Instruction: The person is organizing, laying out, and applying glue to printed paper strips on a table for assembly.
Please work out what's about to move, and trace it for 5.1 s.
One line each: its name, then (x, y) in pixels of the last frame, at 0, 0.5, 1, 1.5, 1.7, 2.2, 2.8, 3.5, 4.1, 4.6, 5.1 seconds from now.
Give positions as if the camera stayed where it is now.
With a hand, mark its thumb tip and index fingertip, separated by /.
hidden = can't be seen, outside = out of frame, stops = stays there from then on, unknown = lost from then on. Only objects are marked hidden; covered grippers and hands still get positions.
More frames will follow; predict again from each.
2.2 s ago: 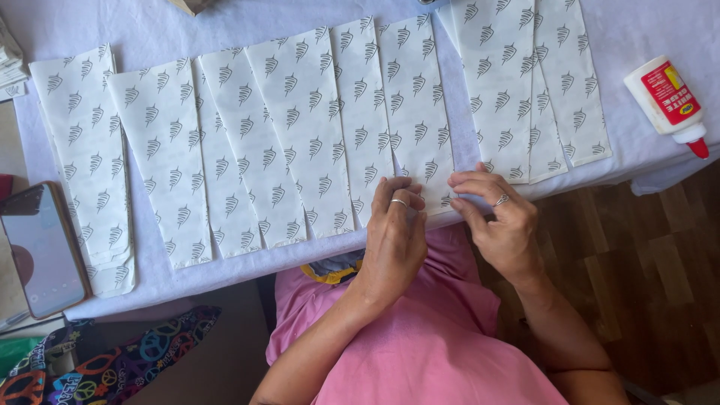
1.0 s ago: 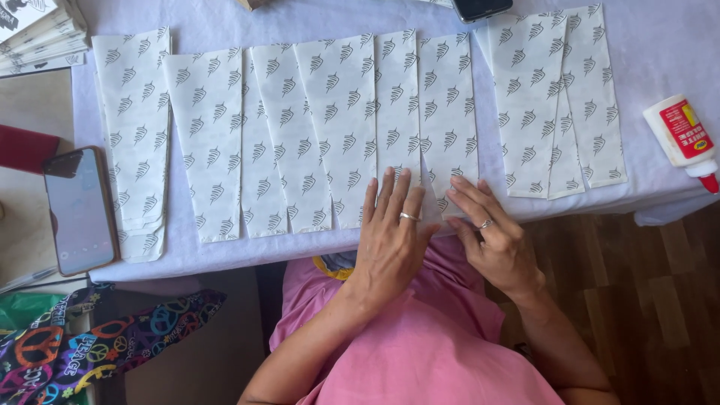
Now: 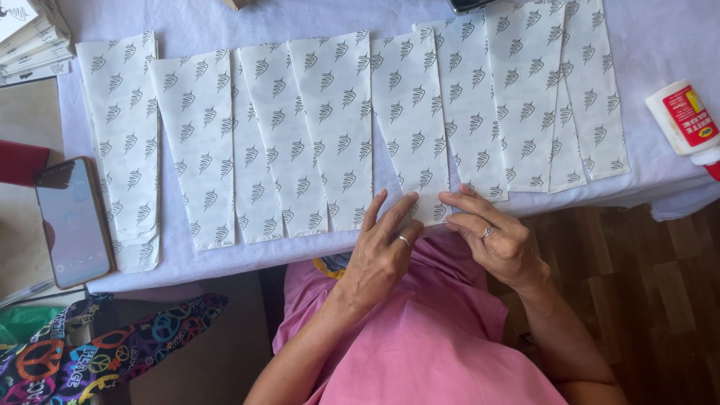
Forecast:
leaf-print paper sleeve: (414, 127) (414, 122) (414, 124) (408, 130) (404, 129) (433, 121) (425, 118) stops
leaf-print paper sleeve: (338, 130) (338, 130) (338, 130) (338, 130) (338, 130) (385, 130) (373, 136) (381, 131) (384, 131) (383, 134) (395, 129)
leaf-print paper sleeve: (285, 138) (285, 138) (285, 138) (285, 138) (285, 138) (285, 138) (285, 138) (285, 138) (285, 138) (285, 138) (302, 135)
left hand: (418, 227)/(419, 227) (417, 214)/(416, 218) (425, 214)/(417, 213) (420, 216)/(418, 212) (415, 222)/(420, 216) (452, 243)/(416, 187) (392, 234)/(392, 221) (388, 224)/(385, 230) (386, 223)/(383, 223) (383, 218)/(383, 211) (367, 210)/(349, 182)
right hand: (445, 219)/(442, 218) (439, 211)/(451, 214) (442, 207)/(444, 205) (429, 210)/(441, 206) (450, 207)/(446, 206) (452, 208)/(449, 188) (410, 231)/(409, 220) (415, 222)/(418, 224) (411, 217)/(411, 209) (413, 219)/(412, 209) (406, 220)/(406, 205)

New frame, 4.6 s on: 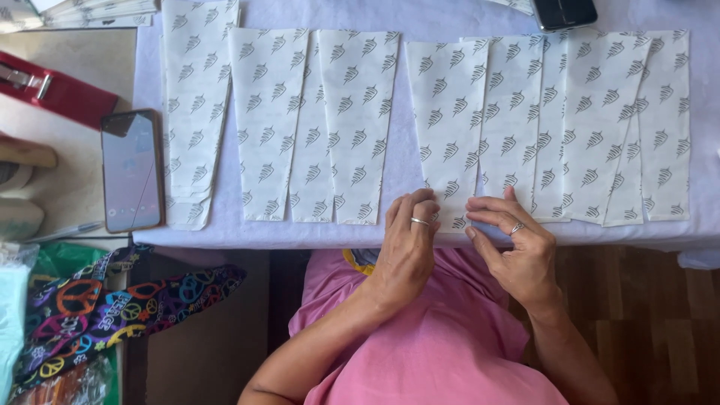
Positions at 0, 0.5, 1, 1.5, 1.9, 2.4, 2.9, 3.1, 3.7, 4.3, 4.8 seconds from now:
leaf-print paper sleeve: (448, 136) (460, 134) (473, 123) stops
leaf-print paper sleeve: (358, 127) (370, 124) (413, 127) (416, 138) (414, 137) (414, 135) (413, 137) (414, 137) (410, 139) (409, 139) (450, 128)
leaf-print paper sleeve: (311, 135) (311, 135) (311, 135) (311, 135) (311, 135) (311, 135) (311, 135) (311, 135) (311, 135) (311, 135) (391, 122)
left hand: (435, 220)/(435, 212) (416, 209)/(404, 178) (412, 239)/(409, 203) (408, 238)/(408, 235) (406, 239)/(407, 237) (404, 235)/(402, 236) (409, 228)/(399, 231) (405, 229)/(407, 217) (413, 226)/(401, 209) (387, 237)/(392, 206) (442, 230)/(417, 182)
right hand: (465, 225)/(466, 215) (456, 225)/(460, 210) (430, 233)/(429, 217) (433, 234)/(435, 233) (433, 235)/(436, 236) (437, 231)/(438, 231) (430, 226)/(441, 234) (423, 227)/(438, 224) (433, 226)/(439, 225) (444, 223)/(440, 219) (454, 216)/(452, 203)

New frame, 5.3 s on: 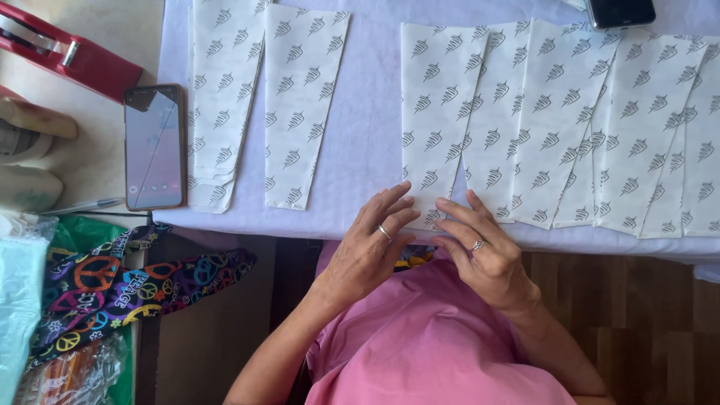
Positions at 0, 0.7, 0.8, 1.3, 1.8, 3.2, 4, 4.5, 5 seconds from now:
leaf-print paper sleeve: (435, 124) (436, 128) (435, 128) (435, 128) (434, 127) (484, 119) stops
leaf-print paper sleeve: (297, 106) (297, 106) (297, 106) (297, 106) (297, 106) (415, 130) stops
left hand: (416, 234)/(420, 212) (416, 222)/(406, 225) (417, 222)/(407, 226) (408, 223)/(405, 216) (410, 220)/(407, 200) (397, 233)/(408, 224) (400, 227)/(391, 222) (402, 218)/(394, 204) (392, 220)/(388, 201)
right hand: (431, 234)/(435, 221) (438, 226)/(444, 229) (436, 225)/(446, 229) (436, 224)/(439, 219) (437, 225)/(439, 214) (422, 235)/(423, 228) (421, 224)/(430, 226) (428, 222)/(425, 215) (409, 220)/(424, 208)

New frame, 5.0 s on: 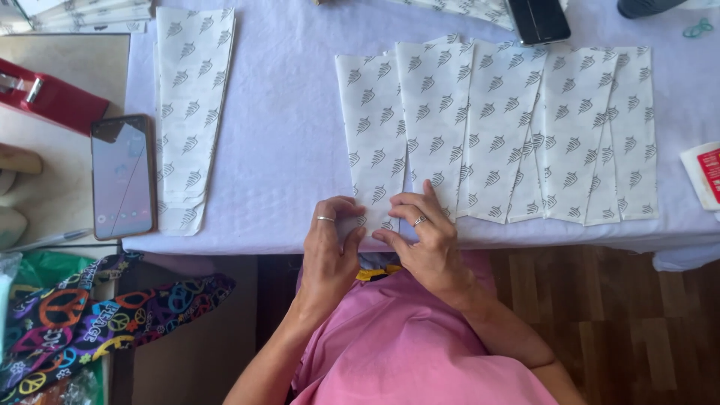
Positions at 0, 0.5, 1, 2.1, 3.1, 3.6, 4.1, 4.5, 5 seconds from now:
stack of leaf-print paper sleeves: (587, 135) (584, 138) (487, 124) (494, 126) (494, 126) (465, 129) (443, 138) (427, 111) (360, 139)
left hand: (360, 228)/(354, 209) (366, 214)/(351, 185) (472, 221)/(443, 147) (363, 249)/(358, 255) (369, 263)/(372, 236) (472, 164)/(421, 125) (468, 175)/(424, 139) (432, 168)/(388, 145) (377, 157)/(350, 138)
right hand: (376, 226)/(389, 213) (543, 185)/(587, 147) (546, 173)/(550, 154) (383, 249)/(385, 244) (574, 195)/(583, 178) (470, 152)/(526, 98) (449, 142)/(485, 110) (451, 139)/(446, 103) (437, 144)/(414, 138)

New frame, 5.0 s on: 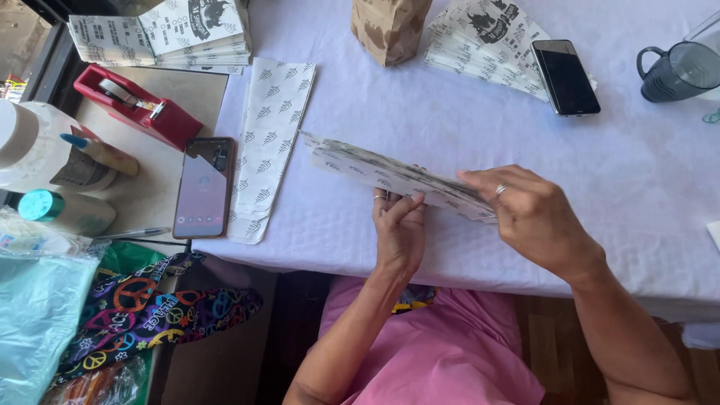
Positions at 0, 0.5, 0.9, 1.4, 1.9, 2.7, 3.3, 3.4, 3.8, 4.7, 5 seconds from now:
stack of leaf-print paper sleeves: (405, 180) (412, 180) (412, 182) (417, 187) (418, 184) (432, 191) (457, 209) (451, 210) (443, 218) stops
left hand: (422, 196)/(397, 177) (428, 201)/(399, 173) (424, 206)/(398, 179) (423, 207)/(398, 178) (425, 211)/(401, 187) (381, 208)/(341, 170) (394, 211)/(387, 174) (393, 208)/(383, 175) (401, 213)/(385, 179) stops
right hand: (480, 189)/(461, 183) (478, 188)/(478, 186) (501, 175)/(502, 172) (533, 172)/(534, 171) (502, 183)/(502, 183) (495, 219)/(506, 207) (509, 240)/(537, 200) (524, 242)/(548, 200) (551, 227)/(551, 221) (543, 232)/(559, 216) (551, 226)/(559, 219)

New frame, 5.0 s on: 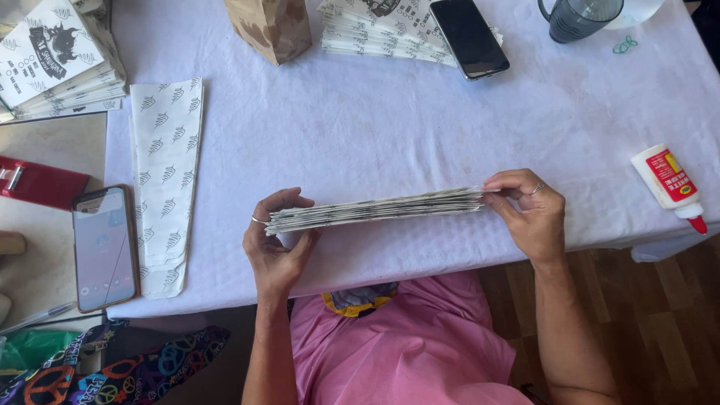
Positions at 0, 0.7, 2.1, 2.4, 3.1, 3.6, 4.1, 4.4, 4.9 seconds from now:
stack of leaf-print paper sleeves: (375, 209) (374, 206) (375, 213) (394, 267) (337, 380) (425, 347) (409, 203) (382, 190) (374, 183)
left hand: (322, 223)/(296, 194) (322, 222)/(293, 193) (318, 228)/(293, 199) (306, 284)/(268, 221) (494, 391)/(473, 383) (440, 325)/(416, 325) (287, 225)/(271, 226) (327, 205)/(297, 183) (339, 193)/(320, 187)
right hand: (482, 195)/(487, 187) (477, 198)/(476, 192) (464, 215)/(473, 200) (507, 260)/(538, 217) (480, 390)/(489, 375) (455, 349)/(447, 280) (511, 193)/(531, 179) (444, 201)/(454, 171) (454, 196)/(457, 203)

